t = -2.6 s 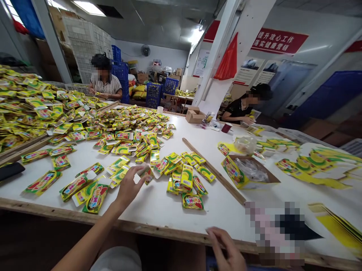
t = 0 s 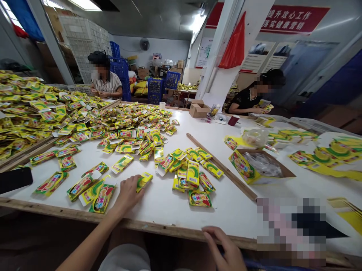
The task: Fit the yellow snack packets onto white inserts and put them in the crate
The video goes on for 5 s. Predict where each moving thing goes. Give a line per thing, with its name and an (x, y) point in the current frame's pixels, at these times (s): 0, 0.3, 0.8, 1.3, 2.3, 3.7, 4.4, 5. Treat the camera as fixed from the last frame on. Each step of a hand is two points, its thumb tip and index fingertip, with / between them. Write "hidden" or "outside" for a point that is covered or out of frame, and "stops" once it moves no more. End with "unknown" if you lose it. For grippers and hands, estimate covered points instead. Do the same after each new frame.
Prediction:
yellow snack packet: (143, 181) (165, 207) (171, 204) (166, 209) (166, 212) hidden hidden hidden
yellow snack packet: (193, 173) (193, 173) (193, 173) (193, 173) (193, 173) (163, 202) (167, 210) (167, 211)
left hand: (141, 187)/(141, 177) (160, 203)/(162, 200) (162, 200)/(157, 190) (163, 200)/(164, 197) (164, 202)/(167, 201) (161, 198)/(157, 187) (166, 198)/(170, 194) (168, 197)/(170, 196)
right hand: (199, 229)/(194, 227) (167, 210)/(163, 196) (176, 203)/(178, 196) (172, 198)/(168, 197) (170, 201)/(167, 200) (171, 201)/(169, 195) (173, 196)/(171, 194) (172, 196)/(170, 196)

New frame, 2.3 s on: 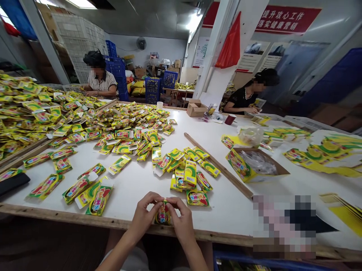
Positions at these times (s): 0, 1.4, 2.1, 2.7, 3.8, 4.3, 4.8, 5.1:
yellow snack packet: (191, 173) (160, 203) (165, 210) (165, 212) hidden hidden hidden hidden
yellow snack packet: (183, 184) (183, 184) (183, 184) (183, 184) (183, 184) (183, 184) (168, 190) (164, 205)
left hand: (162, 203)/(164, 202) (158, 199)/(154, 188) (164, 199)/(167, 195) (166, 198)/(167, 196) (166, 203)/(168, 199) (161, 208)/(164, 204) (157, 203)/(154, 189) (160, 204)/(159, 191)

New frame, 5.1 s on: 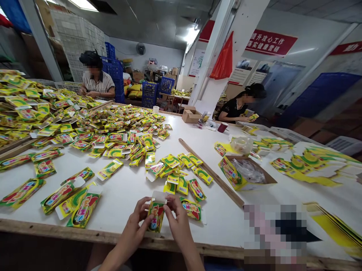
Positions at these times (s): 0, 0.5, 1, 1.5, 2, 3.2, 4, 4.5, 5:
yellow snack packet: (191, 210) (191, 210) (191, 210) (191, 210) (191, 210) (147, 220) (149, 221) (219, 257) hidden
yellow snack packet: (156, 170) (156, 170) (156, 170) (156, 170) (156, 170) (156, 170) (156, 170) (156, 170) (150, 176)
left hand: (152, 213)/(151, 199) (151, 206)/(151, 199) (152, 207)/(154, 205) (153, 209)/(155, 209) (155, 210)/(157, 209) (149, 207)/(150, 203) (149, 204)/(150, 204) (150, 192)/(150, 186) (146, 182)/(146, 183)
right hand: (165, 205)/(164, 200) (158, 205)/(156, 203) (157, 207)/(155, 206) (156, 209)/(153, 209) (210, 228)/(208, 219) (157, 204)/(154, 200) (155, 204)/(152, 206) (206, 240)/(204, 238) unknown

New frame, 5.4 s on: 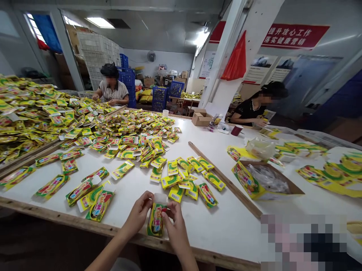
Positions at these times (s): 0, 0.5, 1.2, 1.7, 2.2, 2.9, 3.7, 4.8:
yellow snack packet: (157, 218) (159, 220) (159, 219) (177, 228) hidden hidden hidden hidden
yellow snack packet: (100, 205) (100, 205) (100, 205) (100, 205) (124, 204) (159, 217) (155, 218) hidden
left hand: (154, 198)/(154, 201) (159, 206)/(161, 206) (162, 203)/(163, 203) (148, 208)/(148, 196) (127, 203)/(122, 188) (158, 212)/(158, 201) (156, 201)/(157, 202) (171, 185)/(173, 176)
right hand: (164, 210)/(167, 205) (168, 205)/(165, 204) (166, 203)/(165, 203) (186, 219)/(183, 219) (198, 232)/(198, 233) (166, 210)/(162, 209) (161, 203)/(159, 204) unknown

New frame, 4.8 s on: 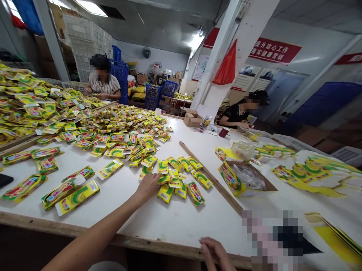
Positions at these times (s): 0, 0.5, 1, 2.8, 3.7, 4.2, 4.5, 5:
yellow snack packet: (163, 179) (155, 213) (151, 221) hidden hidden hidden hidden hidden
yellow snack packet: (110, 169) (110, 169) (110, 169) (122, 175) (145, 219) (146, 221) (145, 221) (172, 228)
left hand: (161, 184)/(164, 176) (150, 216)/(151, 200) (149, 211)/(156, 204) (123, 178)/(122, 172) (145, 207)/(146, 204) (147, 205)/(147, 204) (148, 201)/(147, 203) (144, 205)/(146, 201)

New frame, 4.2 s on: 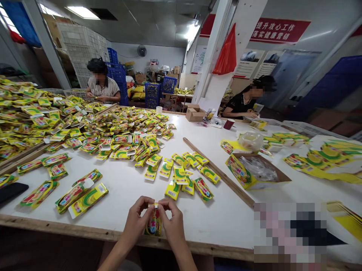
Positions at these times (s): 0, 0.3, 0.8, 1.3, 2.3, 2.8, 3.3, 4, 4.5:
yellow snack packet: (154, 221) (153, 220) (181, 225) hidden hidden hidden hidden hidden hidden
yellow snack packet: (173, 190) (173, 190) (173, 190) (174, 190) (164, 218) stops
left hand: (154, 204)/(154, 203) (155, 200)/(154, 201) (152, 205)/(153, 200) (176, 198)/(174, 186) (161, 206)/(162, 200) (161, 209)/(164, 207) (163, 207)/(165, 205) (164, 201)/(164, 207) (163, 213)/(164, 208)
right hand: (160, 205)/(159, 205) (160, 200)/(159, 203) (188, 211)/(185, 213) unknown

